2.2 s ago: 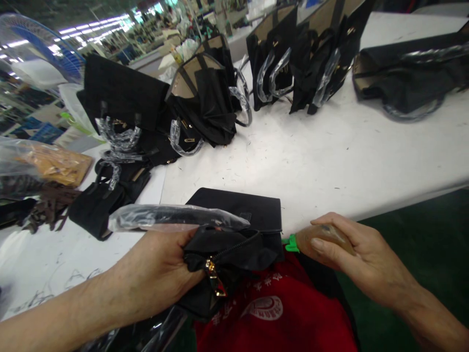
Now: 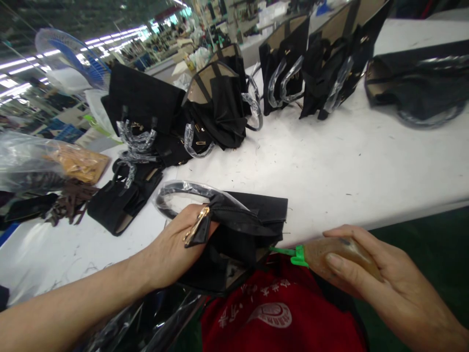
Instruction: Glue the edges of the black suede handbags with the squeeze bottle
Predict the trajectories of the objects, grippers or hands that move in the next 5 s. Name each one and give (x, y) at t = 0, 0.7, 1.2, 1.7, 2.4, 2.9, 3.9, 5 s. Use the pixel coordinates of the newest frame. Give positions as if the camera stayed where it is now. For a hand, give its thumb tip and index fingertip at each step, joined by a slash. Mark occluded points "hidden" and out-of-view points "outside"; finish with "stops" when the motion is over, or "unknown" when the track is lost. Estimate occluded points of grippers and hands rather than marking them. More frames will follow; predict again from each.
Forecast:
squeeze glue bottle with green nozzle: (337, 258) (341, 254) (360, 245) (330, 214) (371, 183) (367, 257) (366, 239) hidden
black suede handbag: (234, 240) (234, 241) (227, 219) (232, 199) (236, 215) (247, 234) stops
left hand: (225, 215)/(216, 246) (207, 229)/(226, 234) (218, 191)/(226, 215) (253, 168)/(249, 183) (254, 196)/(250, 195) (240, 237)/(250, 245) (242, 245)/(258, 245) (236, 246)/(253, 244)
right hand: (332, 253)/(325, 244) (333, 253)/(325, 243) (362, 227)/(347, 225) (351, 175)/(313, 182) (396, 135)/(345, 146) (371, 248)/(346, 242) (356, 235)/(348, 227) unknown

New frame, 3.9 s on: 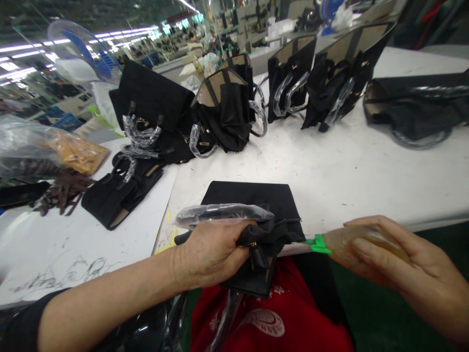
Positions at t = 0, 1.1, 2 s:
squeeze glue bottle with green nozzle: (359, 246) hidden (331, 233)
left hand: (242, 246)/(256, 247) (236, 246)/(252, 245) (231, 240)/(244, 248)

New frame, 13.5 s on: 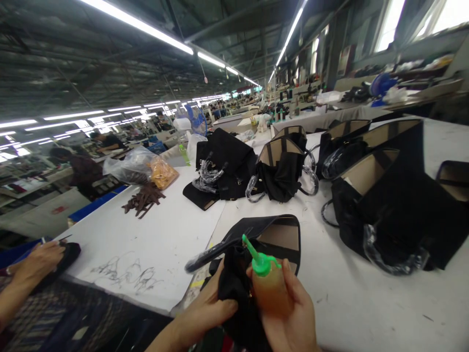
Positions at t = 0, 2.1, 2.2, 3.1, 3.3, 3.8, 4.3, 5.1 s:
squeeze glue bottle with green nozzle: (270, 286) (364, 292) (361, 288) (341, 267) (344, 267) (338, 266) (337, 262) (341, 282)
black suede handbag: (249, 264) (246, 291) (245, 292) (247, 295) stops
left hand: (243, 303)/(249, 261) (283, 244)/(281, 242) (284, 246)/(281, 244) stops
right hand: (282, 263)/(267, 264) (366, 286)/(361, 278) (360, 281)/(358, 275) (337, 265)/(338, 264) (338, 262)/(338, 262) (334, 261)/(336, 266) (333, 260)/(337, 263) (336, 271)/(338, 275)

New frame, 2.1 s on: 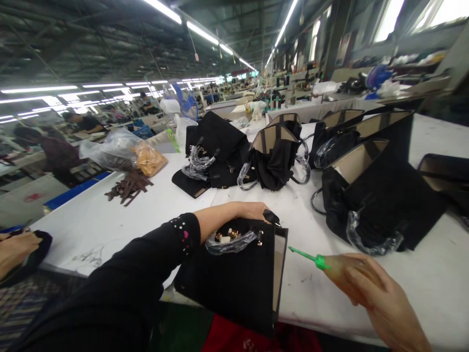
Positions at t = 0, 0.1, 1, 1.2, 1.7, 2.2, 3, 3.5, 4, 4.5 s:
squeeze glue bottle with green nozzle: (344, 271) (341, 268) (325, 249) (328, 250) (322, 249) (321, 245) (324, 263) (325, 271) (325, 280) (325, 308)
right hand: (347, 266)/(342, 259) (341, 262)/(340, 256) (322, 248)/(323, 247) (322, 245)/(323, 246) (319, 244)/(321, 249) (318, 244)/(321, 246) (321, 253)/(322, 257) (320, 264)/(319, 269) (321, 282)/(321, 286) (321, 296)/(319, 297)

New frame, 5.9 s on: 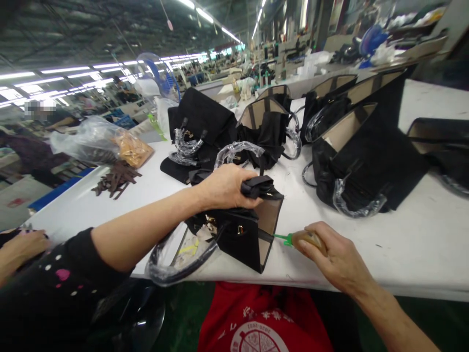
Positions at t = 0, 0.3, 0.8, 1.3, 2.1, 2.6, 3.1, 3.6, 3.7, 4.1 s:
squeeze glue bottle with green nozzle: (307, 242) (316, 236) (312, 228) (308, 239) (305, 250) (307, 246) (307, 249) (306, 259) (303, 267) (308, 259)
black suede handbag: (234, 223) (232, 234) (230, 232) (227, 234) (227, 237) (226, 238) (225, 241) (225, 253) (225, 257) (224, 260)
left hand: (256, 200)/(252, 196) (255, 213)/(247, 212) (257, 208)/(250, 207) (252, 217)/(244, 216) (248, 222)/(243, 218) (248, 225)/(245, 220) (246, 230)/(243, 226) (237, 235)/(239, 237) (233, 239)/(239, 239) (230, 244)/(236, 244)
right hand: (301, 241)/(304, 240) (311, 234)/(311, 231) (308, 230)/(310, 223) (305, 237)/(306, 239) (301, 243)/(303, 248) (302, 245)/(302, 249) (303, 250)/(303, 254) (302, 255)/(301, 261) (301, 261)/(300, 266) (305, 260)/(304, 260)

